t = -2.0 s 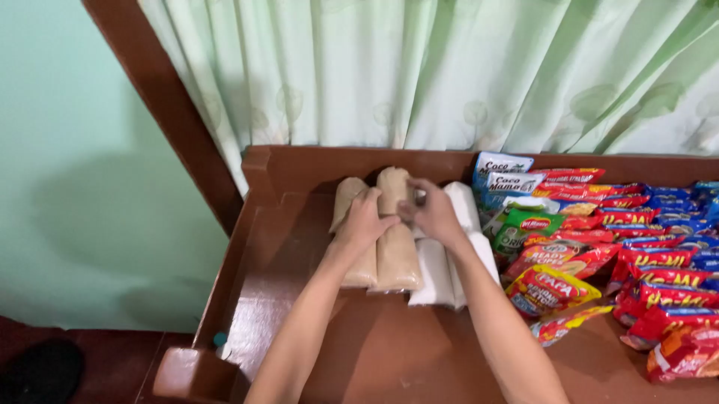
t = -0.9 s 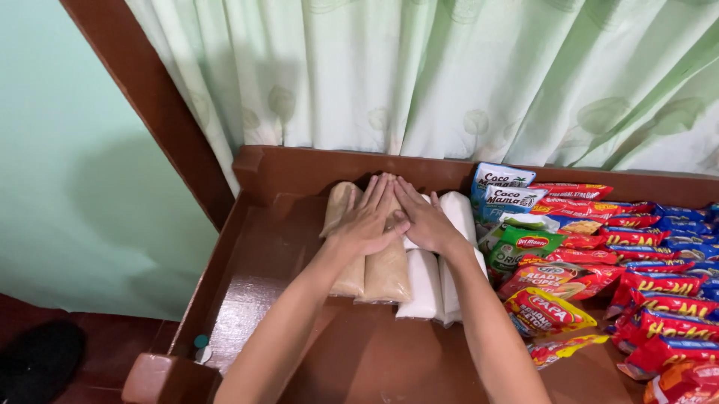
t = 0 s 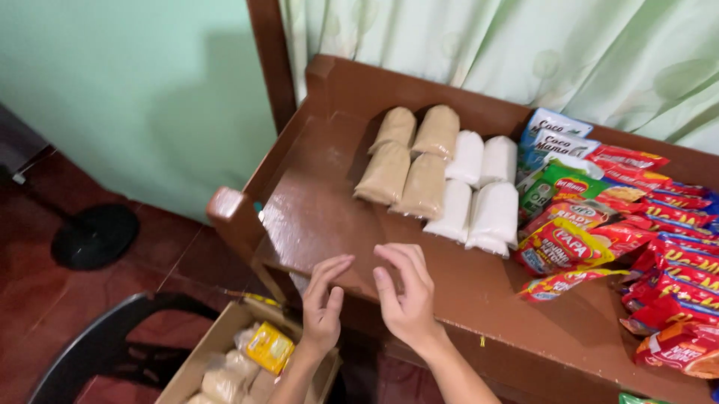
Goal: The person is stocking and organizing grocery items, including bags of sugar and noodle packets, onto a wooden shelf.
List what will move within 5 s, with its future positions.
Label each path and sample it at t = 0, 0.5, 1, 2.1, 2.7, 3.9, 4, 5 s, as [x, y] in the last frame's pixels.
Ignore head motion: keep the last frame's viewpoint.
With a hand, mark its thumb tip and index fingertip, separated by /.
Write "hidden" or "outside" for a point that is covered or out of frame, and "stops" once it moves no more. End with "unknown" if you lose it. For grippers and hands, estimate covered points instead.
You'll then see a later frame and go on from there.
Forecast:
brown sugar bag: hidden outside outside [166, 393] outside outside outside [378, 162]
left hand: [341, 286]/[349, 262] [264, 383]/[269, 375] outside outside outside [202, 402]/[208, 401] [206, 381]/[206, 376] [376, 156]/[354, 141]
right hand: [378, 268]/[379, 249] [286, 371]/[283, 366] outside [182, 383]/[191, 390] outside [193, 387]/[203, 383] [202, 367]/[209, 362] [398, 149]/[420, 139]

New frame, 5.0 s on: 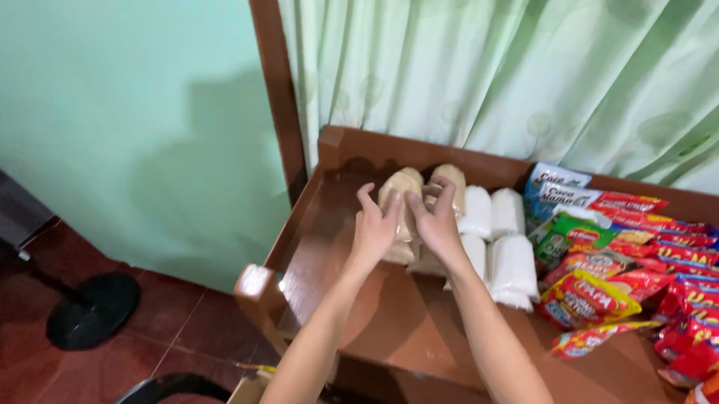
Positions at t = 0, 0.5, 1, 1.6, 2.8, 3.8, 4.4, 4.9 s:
brown sugar bag: [400, 200] [403, 170] [404, 173] [401, 175] [411, 187] stops
left hand: [397, 195]/[372, 183] [400, 155]/[383, 152] [414, 164]/[406, 143] [436, 183]/[422, 155] [318, 362]/[330, 343] outside outside outside
right hand: [416, 187]/[434, 177] [413, 175]/[417, 165] [435, 171]/[436, 159] [419, 179]/[434, 155] [354, 314]/[347, 303] outside outside outside

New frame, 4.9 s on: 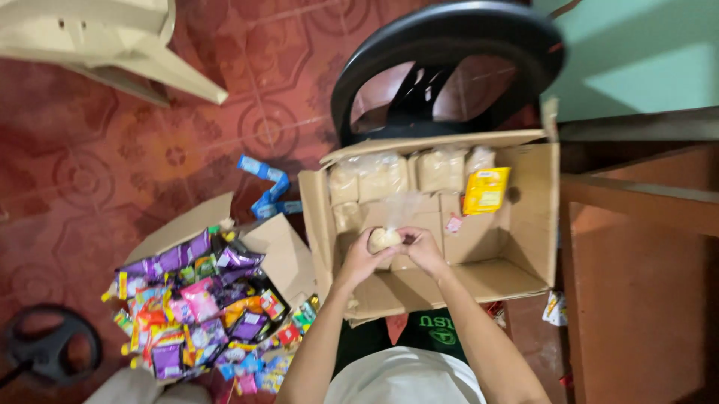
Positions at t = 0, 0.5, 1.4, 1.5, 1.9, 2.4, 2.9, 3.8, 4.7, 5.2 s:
brown sugar bag: [384, 240] [432, 274] [635, 312] [697, 332] outside outside outside outside outside outside
left hand: [394, 250]/[377, 226] [436, 257]/[423, 238] [648, 283]/[623, 270] [702, 297]/[666, 277] outside outside outside outside outside outside
right hand: [391, 247]/[391, 235] [470, 271]/[446, 245] [608, 296]/[602, 281] [648, 329]/[649, 306] outside outside outside outside outside outside

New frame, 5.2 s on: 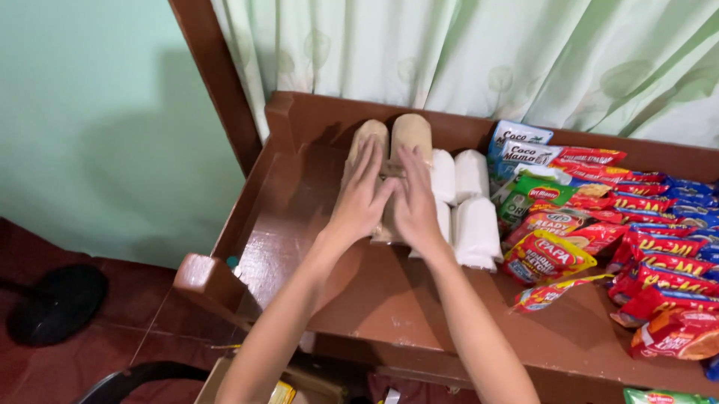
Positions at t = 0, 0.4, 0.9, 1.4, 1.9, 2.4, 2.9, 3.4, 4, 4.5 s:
left hand: [394, 177]/[375, 137] [293, 321]/[301, 301] outside outside outside outside outside outside outside outside
right hand: [397, 178]/[401, 147] [314, 312]/[311, 287] outside outside outside outside outside outside outside outside

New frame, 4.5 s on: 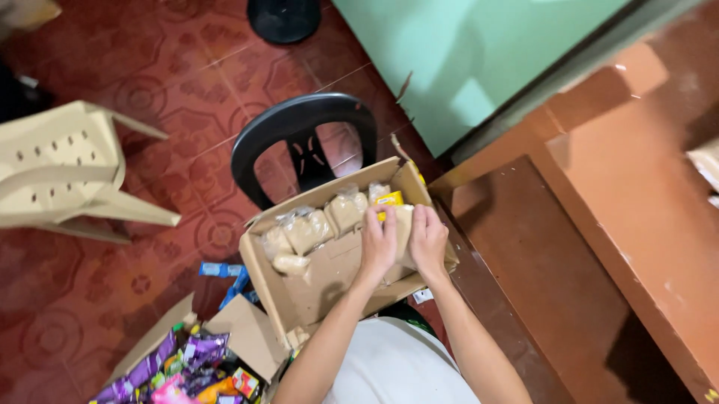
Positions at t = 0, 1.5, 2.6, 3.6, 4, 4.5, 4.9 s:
brown sugar bag: [402, 233] [589, 223] outside outside outside outside outside
left hand: [391, 213]/[385, 209] [652, 224]/[626, 185] outside outside outside outside outside
right hand: [418, 208]/[413, 210] [668, 212]/[634, 214] outside outside outside outside outside

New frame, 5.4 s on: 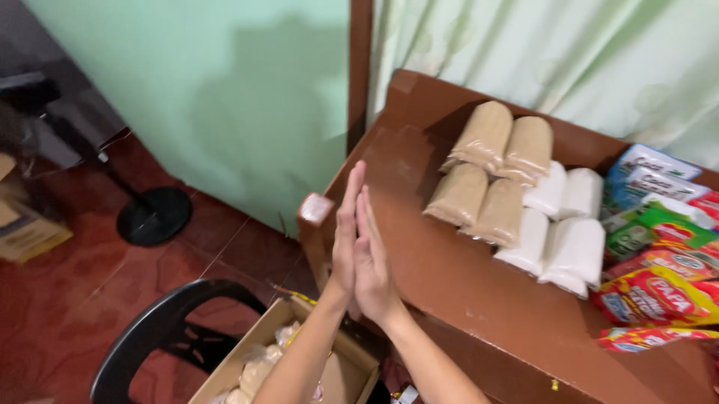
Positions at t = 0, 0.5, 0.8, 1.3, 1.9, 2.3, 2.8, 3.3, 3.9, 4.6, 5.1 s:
brown sugar bag: hidden outside outside outside outside outside outside outside outside [267, 381] [309, 357]
left hand: [348, 209]/[362, 173] [242, 402]/[266, 349] outside outside outside outside outside outside outside [273, 384]/[266, 366] [285, 384]/[272, 354]
right hand: [366, 240]/[367, 194] [226, 389]/[224, 321] outside/[238, 364] outside outside outside outside outside [266, 381]/[264, 376] outside [317, 365]/[328, 342]

